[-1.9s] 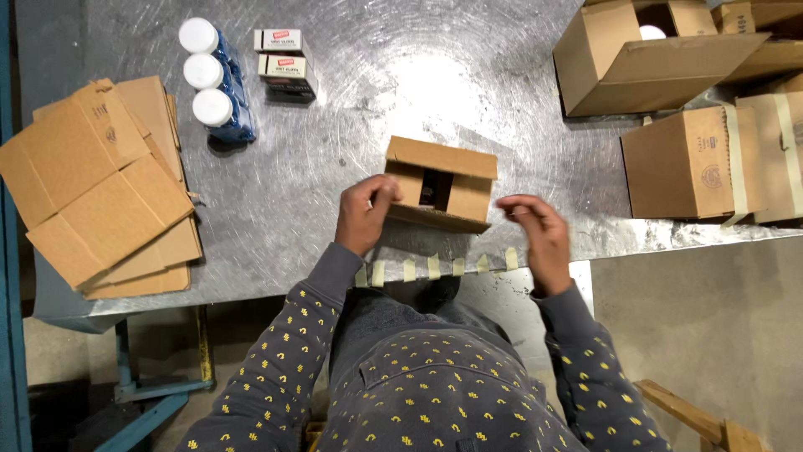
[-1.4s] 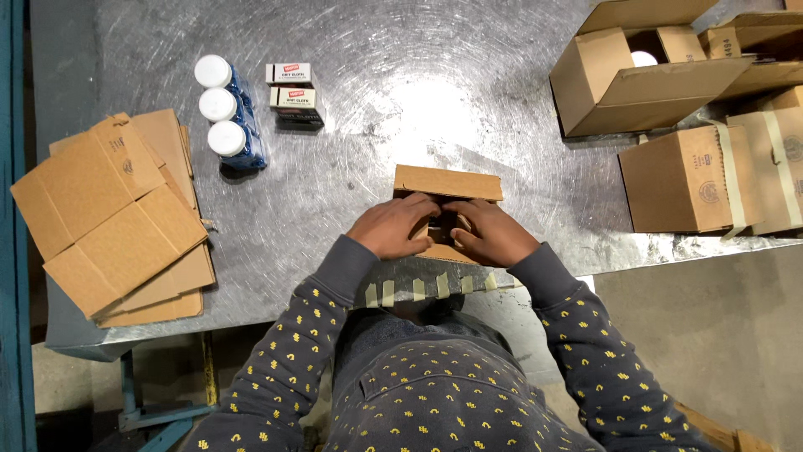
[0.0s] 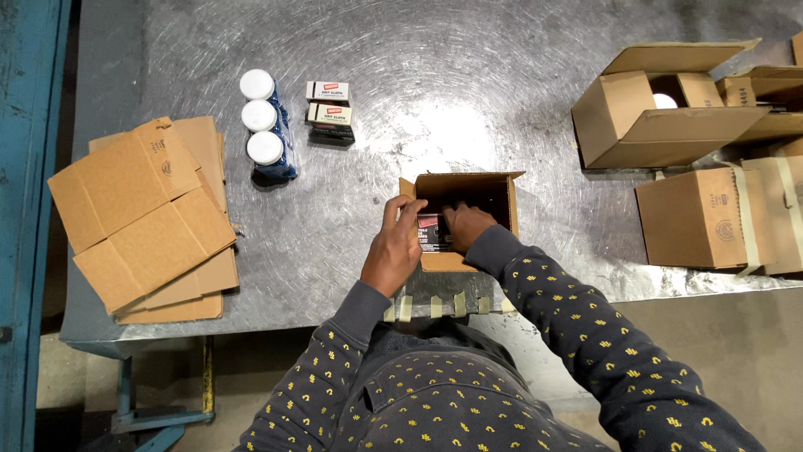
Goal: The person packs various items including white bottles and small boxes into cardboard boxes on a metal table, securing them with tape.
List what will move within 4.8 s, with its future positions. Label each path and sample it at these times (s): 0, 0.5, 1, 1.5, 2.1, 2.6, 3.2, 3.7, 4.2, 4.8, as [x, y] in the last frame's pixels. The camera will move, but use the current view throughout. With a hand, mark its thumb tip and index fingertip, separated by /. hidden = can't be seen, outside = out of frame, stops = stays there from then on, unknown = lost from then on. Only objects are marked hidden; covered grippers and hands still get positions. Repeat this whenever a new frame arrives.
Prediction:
small brown cardboard box: [460, 222] [463, 220] [464, 215] [464, 215] [464, 215] [464, 215] [464, 215] [459, 204] [448, 234] [441, 232]
small black and white product box: [433, 231] [443, 223] [440, 181] [337, 179] [338, 151] [324, 135] stops
left hand: [413, 245]/[426, 204] [410, 239]/[417, 207] [413, 237]/[391, 195] [377, 238]/[367, 215] [355, 262]/[356, 247] [360, 266]/[358, 256] [399, 270]/[400, 250] [421, 263]/[399, 238] [405, 251]/[383, 219] [396, 234]/[376, 217]
right hand: [450, 243]/[448, 209] [447, 232]/[452, 202] [457, 198]/[461, 157] [354, 192]/[348, 164] [361, 160]/[352, 139] [335, 155]/[338, 127] [441, 288]/[439, 283] [492, 254]/[507, 228] [485, 252]/[507, 214] [477, 226]/[495, 211]

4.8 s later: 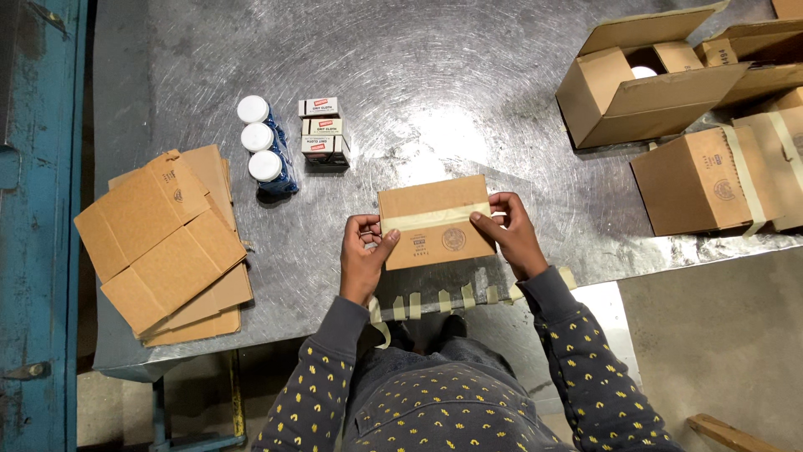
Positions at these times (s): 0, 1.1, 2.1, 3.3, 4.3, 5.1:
small brown cardboard box: [435, 223] [430, 215] [438, 214] [443, 210] [446, 214] [449, 211]
strip of masking tape: [435, 218] [421, 209] [468, 202] [537, 215] [534, 219] [655, 265]
left hand: [395, 233]/[375, 219] [376, 215]/[387, 196] [443, 220]/[409, 161] [478, 195]/[488, 187] [482, 198]/[481, 201] [492, 219]/[503, 207]
right hand: [473, 215]/[490, 200] [449, 213]/[445, 192] [471, 188]/[465, 183] [525, 205]/[525, 202] [542, 211]/[536, 207] [623, 255]/[627, 257]

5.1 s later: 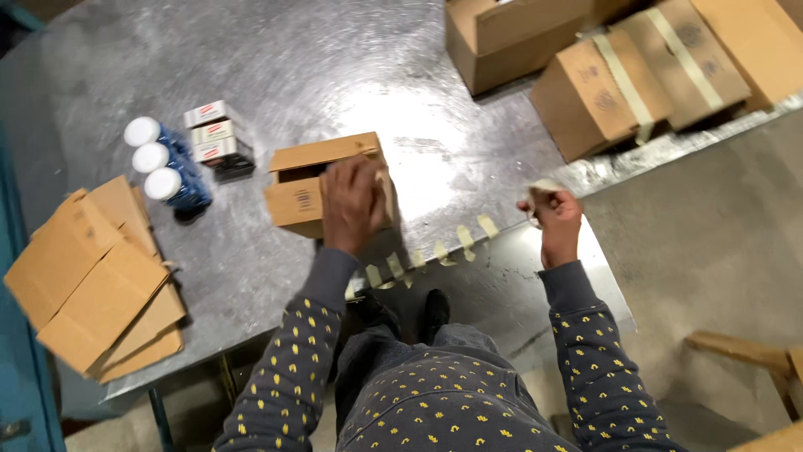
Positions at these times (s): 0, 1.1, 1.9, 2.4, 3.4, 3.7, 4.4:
small brown cardboard box: [326, 185] [335, 189] [335, 189] [335, 189] [325, 189] [329, 194] [279, 234]
strip of masking tape: [543, 191] [518, 226] [510, 222] stops
left hand: [376, 183]/[380, 169] [493, 247]/[512, 223] [487, 249]/[495, 224] [325, 191]/[320, 186] [308, 204]/[299, 192] [262, 226]/[255, 200] [318, 285]/[304, 243]
right hand: [530, 190]/[536, 191] [515, 242]/[519, 245] [521, 281]/[526, 294] [475, 224]/[474, 216] [331, 206]/[331, 201] [401, 178]/[399, 141] [316, 244]/[313, 216]

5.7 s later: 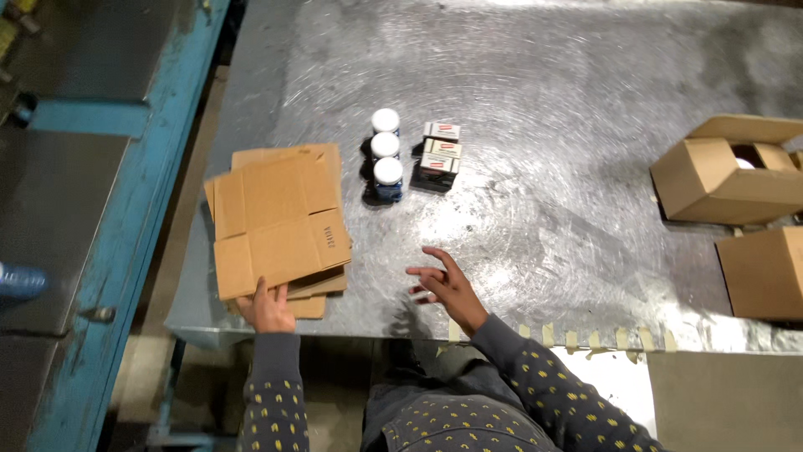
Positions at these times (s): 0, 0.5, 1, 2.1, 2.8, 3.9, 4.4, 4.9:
small brown cardboard box: [763, 274] [763, 274] [763, 274] [763, 274] [765, 290] [673, 260] [696, 262] [696, 262]
strip of masking tape: outside outside outside outside outside [716, 250] outside outside
left hand: [262, 277]/[235, 286] [410, 293]/[395, 282] [570, 340]/[568, 331] [747, 255]/[738, 237] [749, 237]/[731, 238] [649, 239]/[653, 235] [784, 242]/[792, 233] outside
right hand: [422, 279]/[425, 249] [511, 316]/[513, 294] [661, 410]/[662, 388] [795, 376]/[802, 375] outside [684, 260]/[690, 253] [748, 257]/[759, 246] outside

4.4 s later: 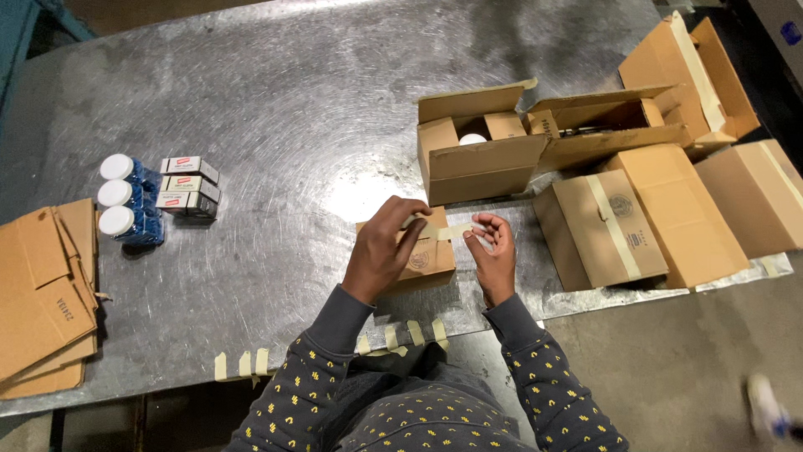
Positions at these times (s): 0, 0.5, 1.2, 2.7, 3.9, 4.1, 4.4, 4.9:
strip of masking tape: [445, 231] [547, 263] [492, 332] [461, 336] [460, 325] stops
left hand: [423, 222]/[429, 212] [552, 269]/[577, 254] [485, 312]/[489, 304] [469, 315]/[467, 300] [402, 289]/[395, 262] [406, 287]/[396, 260] [393, 288]/[387, 259] [387, 296]/[375, 271]
right hand: [465, 231]/[482, 216] [523, 277]/[533, 247] [487, 352]/[483, 356] [466, 358]/[466, 359] [413, 265]/[405, 262] [418, 278]/[417, 269] [433, 260]/[423, 249] [395, 276]/[410, 253]

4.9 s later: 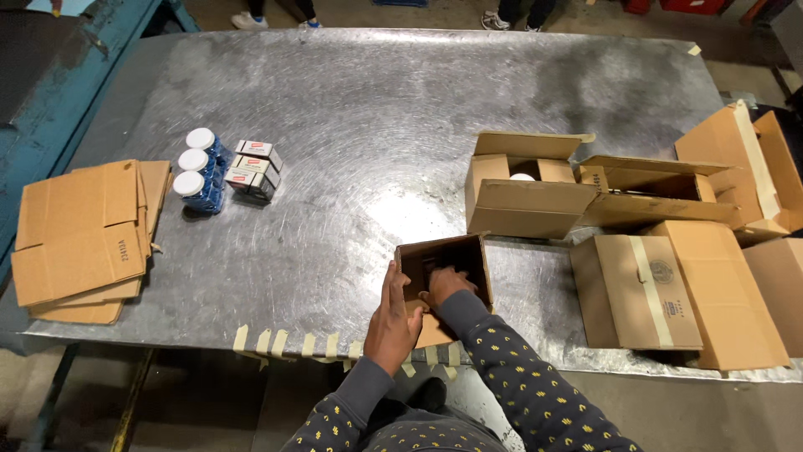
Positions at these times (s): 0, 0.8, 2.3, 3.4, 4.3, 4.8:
small brown cardboard box: [442, 286] [424, 277] [441, 267] [444, 270] [400, 270] [396, 270]
small black and white product box: [437, 274] [404, 259] [240, 193] stops
strip of masking tape: hidden hidden hidden hidden [396, 265] [424, 293]
left hand: [417, 309]/[411, 283] [400, 298]/[387, 262] [258, 205]/[240, 180] [414, 313]/[397, 288] [356, 265]/[359, 263] [405, 300]/[415, 282]
right hand: [422, 296]/[441, 278] [413, 285]/[434, 234] [396, 328]/[418, 300] [490, 304]/[493, 286] [414, 293]/[433, 256] [427, 291]/[448, 244]

